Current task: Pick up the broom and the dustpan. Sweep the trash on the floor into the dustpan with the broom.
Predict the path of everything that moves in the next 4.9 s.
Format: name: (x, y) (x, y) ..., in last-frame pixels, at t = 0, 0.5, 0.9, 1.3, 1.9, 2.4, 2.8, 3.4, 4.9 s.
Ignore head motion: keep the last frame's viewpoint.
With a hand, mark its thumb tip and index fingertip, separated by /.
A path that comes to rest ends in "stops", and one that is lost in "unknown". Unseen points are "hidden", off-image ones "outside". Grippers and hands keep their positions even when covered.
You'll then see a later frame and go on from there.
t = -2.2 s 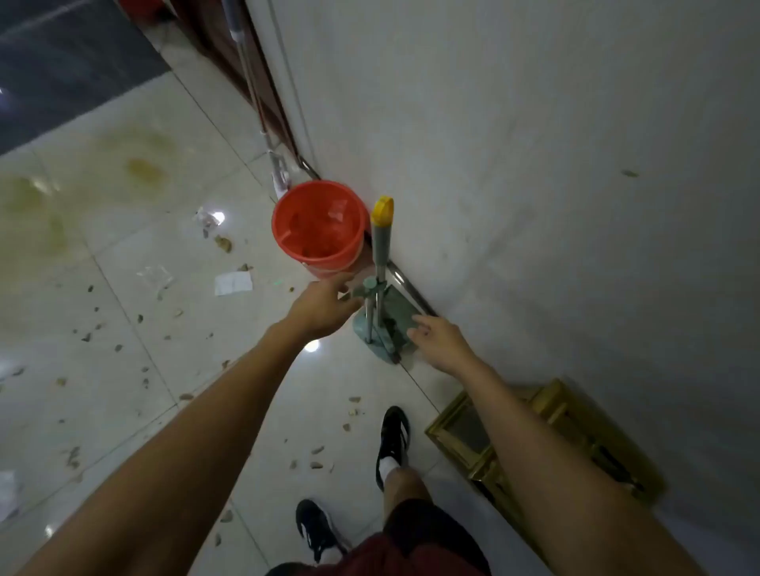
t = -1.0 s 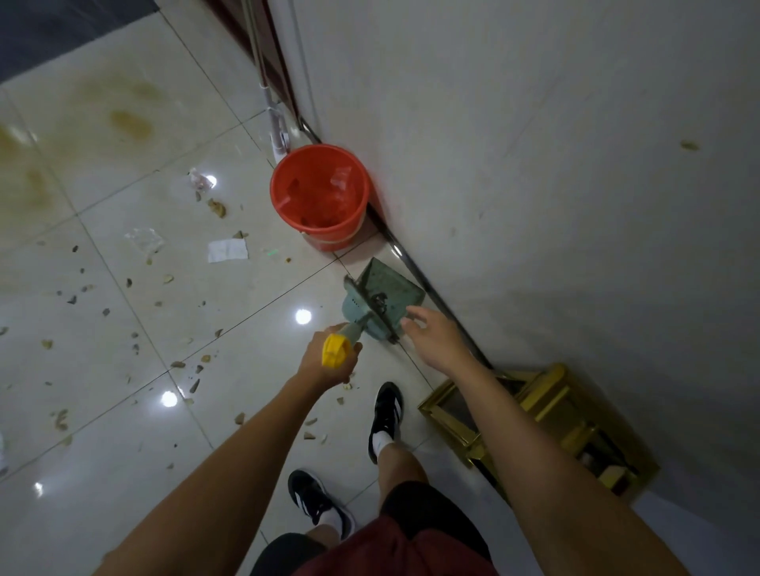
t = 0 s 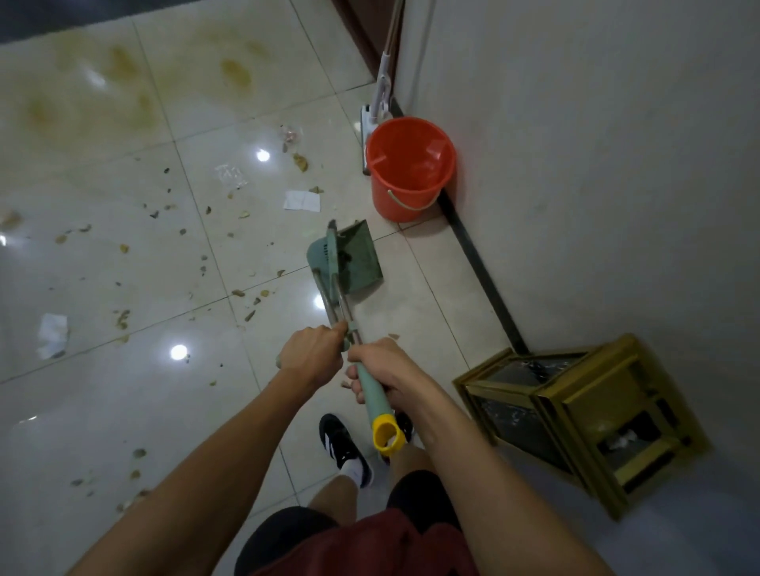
green broom with yellow handle tip: (351, 327) (365, 309) (392, 304) (420, 324) (453, 306) (442, 323) (376, 372) (371, 400) (242, 549)
green long-handled dustpan: (346, 261) (339, 238) (332, 259) (333, 292) (368, 296) (361, 305) (297, 348) (253, 399) (116, 556)
left hand: (334, 345)/(340, 330) (343, 336)/(346, 318) (323, 320)/(326, 308) (307, 362)/(315, 342) (329, 358)/(331, 340) (319, 372)/(321, 350) (257, 407)/(266, 385) (210, 442)/(221, 420) outside/(107, 553)
right hand: (351, 360)/(347, 364) (361, 347)/(361, 348) (411, 353)/(409, 348) (438, 384)/(440, 380) (450, 340)/(449, 340) (447, 369)/(446, 358) (383, 416)/(386, 399) (377, 466)/(382, 435) outside

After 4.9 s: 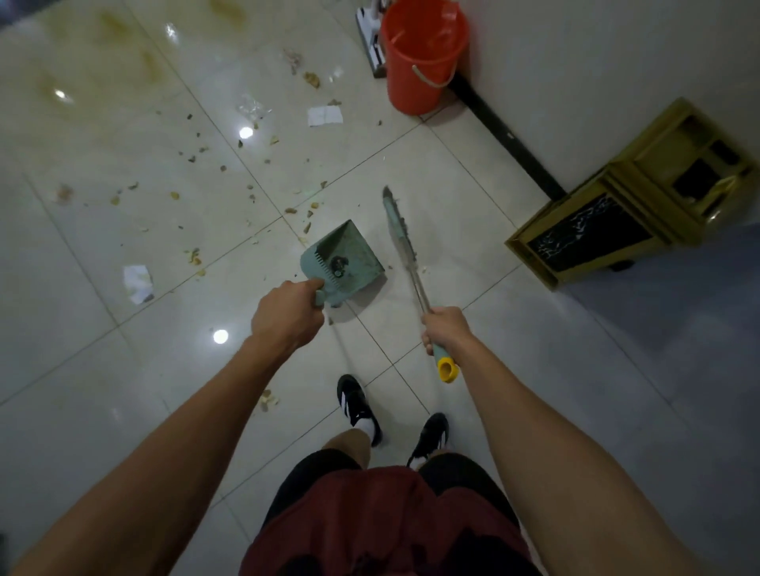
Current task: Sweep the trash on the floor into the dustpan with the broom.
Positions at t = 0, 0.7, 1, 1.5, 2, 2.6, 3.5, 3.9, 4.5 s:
green broom with yellow handle tip: (417, 283) (600, 427) (612, 470) (494, 405) (375, 311) (443, 264) (315, 294) (249, 321) (200, 386)
green long-handled dustpan: (342, 264) (537, 340) (561, 377) (445, 337) (314, 274) (326, 241) (252, 338) (191, 413) (173, 471)
left hand: (315, 305)/(322, 290) (496, 360)/(500, 355) (521, 384)/(518, 384) (404, 357)/(410, 354) (280, 314)/(290, 300) (303, 286)/(308, 270) (249, 397)/(249, 379) (188, 463)/(194, 452) (212, 530)/(207, 514)
right hand: (428, 324)/(423, 321) (593, 472)/(580, 468) (588, 511)/(580, 509) (480, 446)/(475, 442) (386, 348)/(377, 350) (445, 301)/(447, 301) (342, 316)/(337, 321) (289, 337)/(284, 343) (249, 377)/(245, 377)

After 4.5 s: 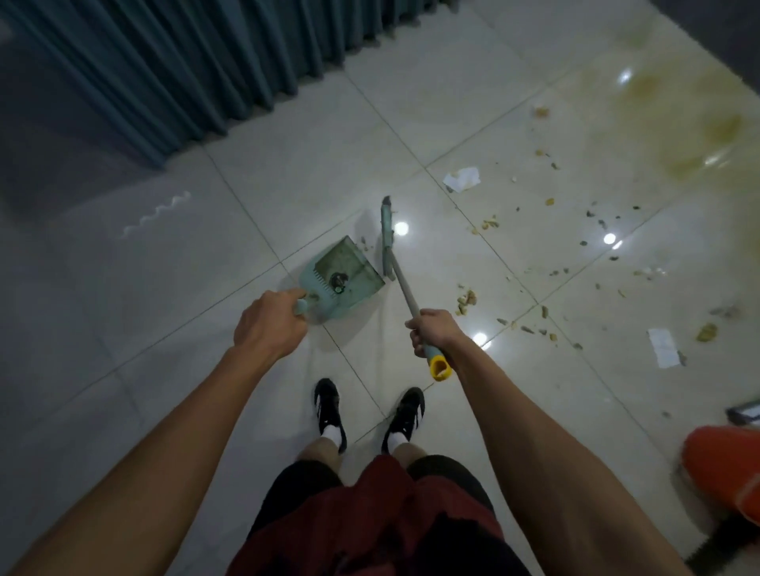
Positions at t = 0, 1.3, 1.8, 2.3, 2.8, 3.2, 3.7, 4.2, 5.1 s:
green broom with yellow handle tip: (405, 289) (385, 353) (496, 331) (521, 379) (520, 460) (588, 415) (658, 339) (583, 327) (399, 246)
green long-handled dustpan: (341, 279) (339, 424) (432, 390) (458, 458) (471, 553) (557, 491) (614, 403) (548, 387) (355, 271)
cluster of nut shell scraps: hidden (359, 290) (398, 286) (437, 282) (437, 282) (437, 282) (437, 282) (546, 309) (451, 246)
left hand: (294, 317)/(305, 308) (320, 484)/(322, 468) (427, 436)/(426, 414) (454, 517)/(448, 487) outside (576, 530)/(562, 522) (614, 452)/(596, 425) (545, 442)/(533, 420) (343, 318)/(346, 313)
right hand: (411, 330)/(410, 325) (432, 373)/(432, 369) (548, 359)/(542, 352) (586, 413)/(578, 405) (591, 466)/(582, 458) (652, 423)/(639, 413) (721, 364)/(706, 356) (644, 354)/(635, 347) (446, 265)/(440, 265)

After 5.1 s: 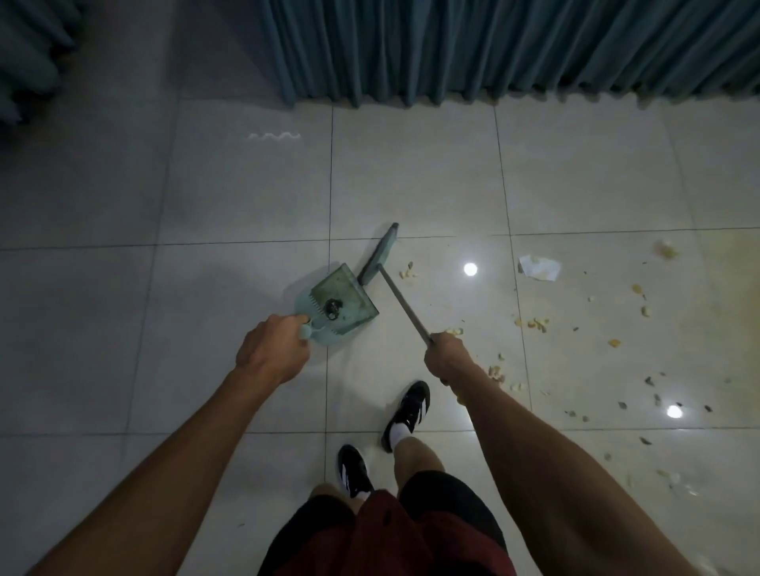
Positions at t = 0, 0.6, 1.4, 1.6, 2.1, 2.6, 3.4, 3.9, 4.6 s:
green broom with yellow handle tip: (404, 303) (443, 316) (568, 461) (572, 471) (463, 466) (484, 484) (635, 531) (563, 414) (512, 264)
green long-handled dustpan: (336, 305) (371, 289) (473, 392) (480, 414) (368, 459) (399, 482) (567, 528) (491, 406) (453, 246)
cluster of nut shell scraps: (455, 334) (455, 334) (512, 404) (506, 400) (506, 400) (506, 400) (543, 411) (516, 376) (516, 376)
left hand: (294, 342)/(303, 338) (329, 307)/(338, 307) (432, 400)/(442, 389) (433, 411)/(443, 401) (325, 490)/(339, 473) (363, 517)/(375, 496) (521, 539)/(524, 521) (450, 431)/(459, 416) (412, 256)/(420, 253)
right hand: (434, 350)/(433, 345) (465, 373)/(467, 367) (589, 541)/(585, 529) (582, 536)/(584, 526) (494, 543)/(495, 526) (523, 554)/(520, 538) outside (597, 484)/(593, 473) (542, 321)/(538, 314)

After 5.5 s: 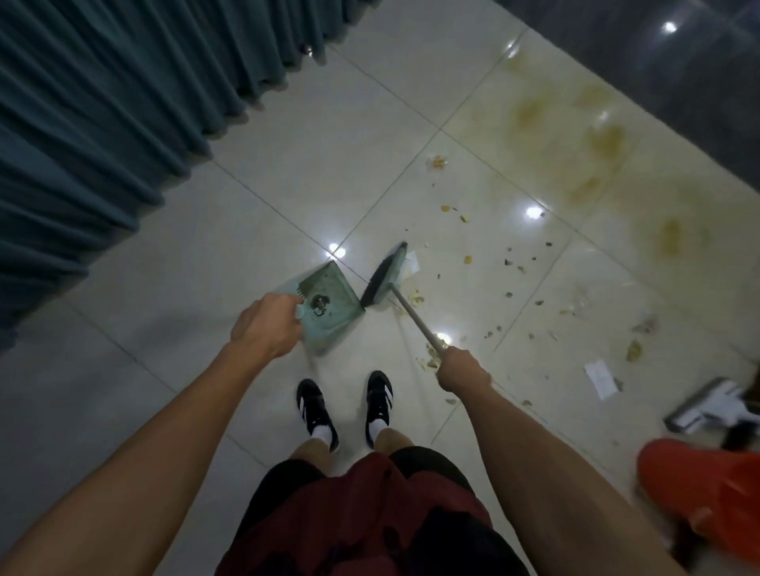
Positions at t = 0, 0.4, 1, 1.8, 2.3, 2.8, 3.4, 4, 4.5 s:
green broom with yellow handle tip: (414, 316) (445, 357) (414, 289) (442, 147) (441, 90) (434, 108) (448, 212) (448, 272) (415, 192)
green long-handled dustpan: (324, 304) (351, 299) (319, 260) (376, 120) (384, 41) (392, 39) (417, 115) (415, 152) (356, 101)
crumpled white tissue: (410, 266) (463, 318) stops
left hand: (293, 321)/(303, 310) (314, 303)/(326, 300) (279, 263)/(290, 261) (332, 114)/(339, 117) (340, 32)/(345, 36) (358, 25)/(367, 34) (385, 94)/(394, 101) (384, 126)/(395, 134) (324, 80)/(332, 88)
right hand: (450, 367)/(449, 360) (459, 413)/(463, 405) (430, 355)/(430, 351) (454, 194)/(452, 198) (446, 130)/(445, 138) (427, 143)/(428, 150) (435, 257)/(439, 260) (426, 312)/(433, 315) (395, 240)/(396, 247)

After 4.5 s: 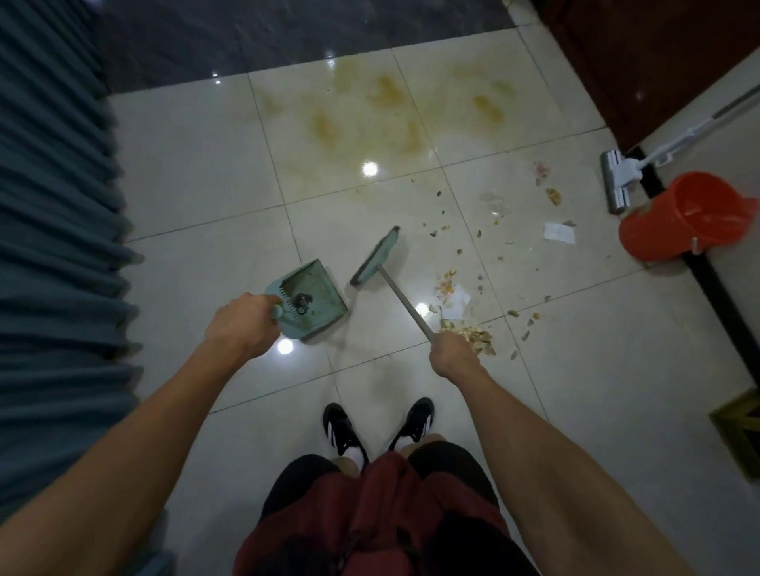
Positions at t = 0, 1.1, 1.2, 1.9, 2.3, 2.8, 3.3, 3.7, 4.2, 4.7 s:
green broom with yellow handle tip: (404, 300) (544, 330) (542, 321) (465, 197) (455, 150) (460, 128) (459, 168) (473, 219) (499, 234) (474, 145)
green long-handled dustpan: (306, 302) (480, 312) (478, 302) (401, 180) (395, 129) (411, 93) (413, 109) (421, 150) (444, 181) (422, 103)
left hand: (270, 319)/(277, 314) (441, 317)/(447, 312) (443, 311)/(449, 304) (368, 188)/(376, 181) (362, 133)/(367, 134) (378, 91)/(380, 94) (377, 104)/(385, 105) (391, 138)/(397, 141) (409, 160)/(416, 164) (386, 91)/(390, 96)
right hand: (438, 348)/(438, 348) (580, 381)/(576, 373) (578, 373)/(573, 367) (488, 237)/(486, 243) (474, 182)/(472, 191) (475, 157)/(472, 165) (466, 201)/(465, 209) (477, 258)/(475, 263) (496, 272)/(491, 275) (475, 177)/(470, 185)

